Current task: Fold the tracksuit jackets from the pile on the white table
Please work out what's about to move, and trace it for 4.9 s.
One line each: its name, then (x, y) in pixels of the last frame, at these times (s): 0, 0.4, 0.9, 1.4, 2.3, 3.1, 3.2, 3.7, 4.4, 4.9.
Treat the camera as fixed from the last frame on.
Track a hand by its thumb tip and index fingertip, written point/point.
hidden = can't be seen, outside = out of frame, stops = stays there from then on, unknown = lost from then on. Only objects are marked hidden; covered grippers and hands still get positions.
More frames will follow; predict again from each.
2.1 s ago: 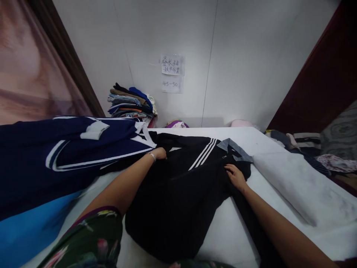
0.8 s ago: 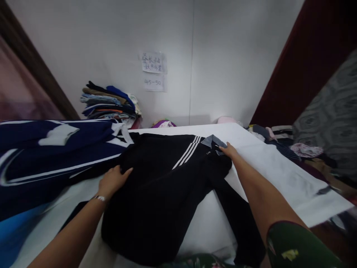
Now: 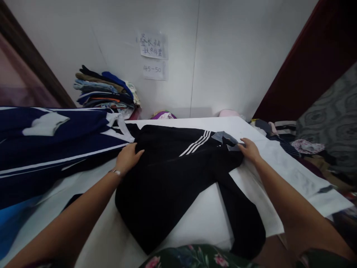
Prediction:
black top with white stripes and gray collar: (176, 171) (174, 169) (172, 176) (171, 159) (177, 164) (173, 171) (173, 171) (173, 170) (176, 172) (176, 172)
left hand: (144, 151)/(139, 146) (166, 233)/(169, 212) (144, 235)/(151, 231) unknown
right hand: (237, 144)/(237, 141) (241, 202)/(237, 186) (327, 194)/(307, 185) (223, 113)/(217, 115) (242, 160)/(242, 160) (242, 168)/(242, 168) (243, 168)/(243, 170) (239, 168)/(235, 162) (229, 175)/(224, 171) (215, 180)/(209, 178)

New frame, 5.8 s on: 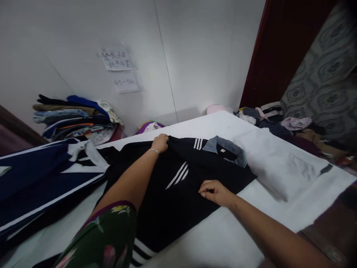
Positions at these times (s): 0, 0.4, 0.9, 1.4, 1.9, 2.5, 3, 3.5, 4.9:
black top with white stripes and gray collar: (170, 188) (167, 191) (169, 191) (167, 192) (165, 199) (171, 193) (173, 192) (171, 194) (169, 189)
left hand: (165, 144)/(169, 141) (153, 120)/(151, 119) (130, 231)/(150, 223) (113, 249)/(134, 228) (123, 235)/(125, 217) (128, 229)/(127, 212) (112, 183)/(111, 184) unknown
right hand: (200, 194)/(198, 194) (211, 173)/(209, 171) (222, 163)/(217, 166) (222, 176)/(224, 174) (226, 179)/(223, 176) (212, 180)/(213, 166) (196, 193)/(194, 178) stops

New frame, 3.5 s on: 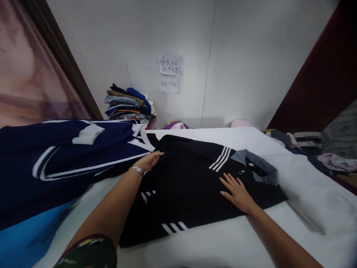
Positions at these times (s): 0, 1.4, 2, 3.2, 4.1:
black top with white stripes and gray collar: (196, 186) (196, 182) (194, 188) (200, 180) (196, 193)
right hand: (221, 192)/(219, 179) (221, 192)/(218, 178) (223, 189)/(222, 174) (251, 100)/(251, 94) (303, 186)/(293, 174)

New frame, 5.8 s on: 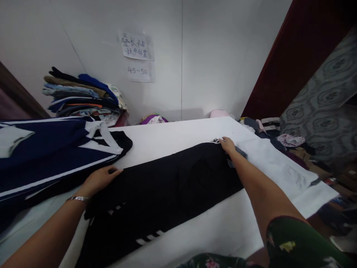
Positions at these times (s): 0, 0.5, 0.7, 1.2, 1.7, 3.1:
black top with white stripes and gray collar: (176, 188) (176, 182) (177, 180) (179, 182) (184, 181) (182, 173)

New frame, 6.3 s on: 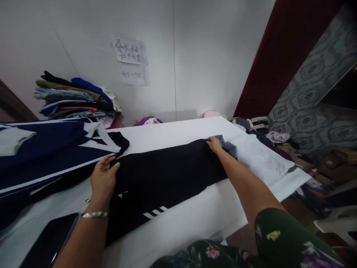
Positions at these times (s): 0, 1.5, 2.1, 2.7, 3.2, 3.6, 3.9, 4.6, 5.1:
black top with white stripes and gray collar: (170, 177) (169, 173) (172, 178) (172, 178) (172, 178) (172, 178) (177, 184) (175, 182) (174, 181)
left hand: (120, 162)/(111, 156) (135, 174)/(132, 169) (135, 173)/(132, 168) (135, 175)/(134, 168) (133, 177)/(132, 167) (94, 195)/(95, 193) (110, 203)/(106, 209) (108, 212)/(106, 216) (116, 201)/(111, 211)
right hand: (207, 142)/(205, 140) (199, 148)/(201, 143) (203, 146)/(205, 142) (193, 151)/(195, 146) (176, 175)/(175, 165) (177, 174)/(176, 165) (179, 172)/(178, 162) (181, 173)/(179, 165) (175, 181)/(173, 171)

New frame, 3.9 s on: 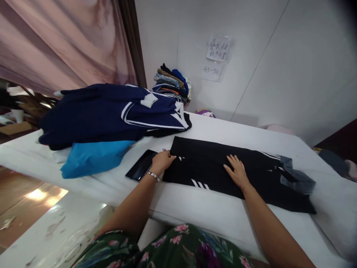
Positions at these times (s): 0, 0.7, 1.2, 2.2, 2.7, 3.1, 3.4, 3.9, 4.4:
black top with white stripes and gray collar: (229, 171) (226, 169) (225, 168) (224, 168) (219, 164) (219, 164) (217, 161) stops
left hand: (174, 156)/(170, 158) (171, 160)/(169, 162) (178, 157)/(174, 161) (177, 159)/(172, 161) (183, 157)/(180, 156) (193, 176)/(193, 168) (193, 169)/(190, 170) stops
right hand: (225, 165)/(226, 157) (227, 167)/(226, 159) (221, 170)/(220, 161) (219, 172)/(218, 162) (239, 179)/(236, 172) (302, 206)/(295, 197) (291, 200)/(293, 192) (286, 191)/(281, 186) (268, 176)/(267, 178)

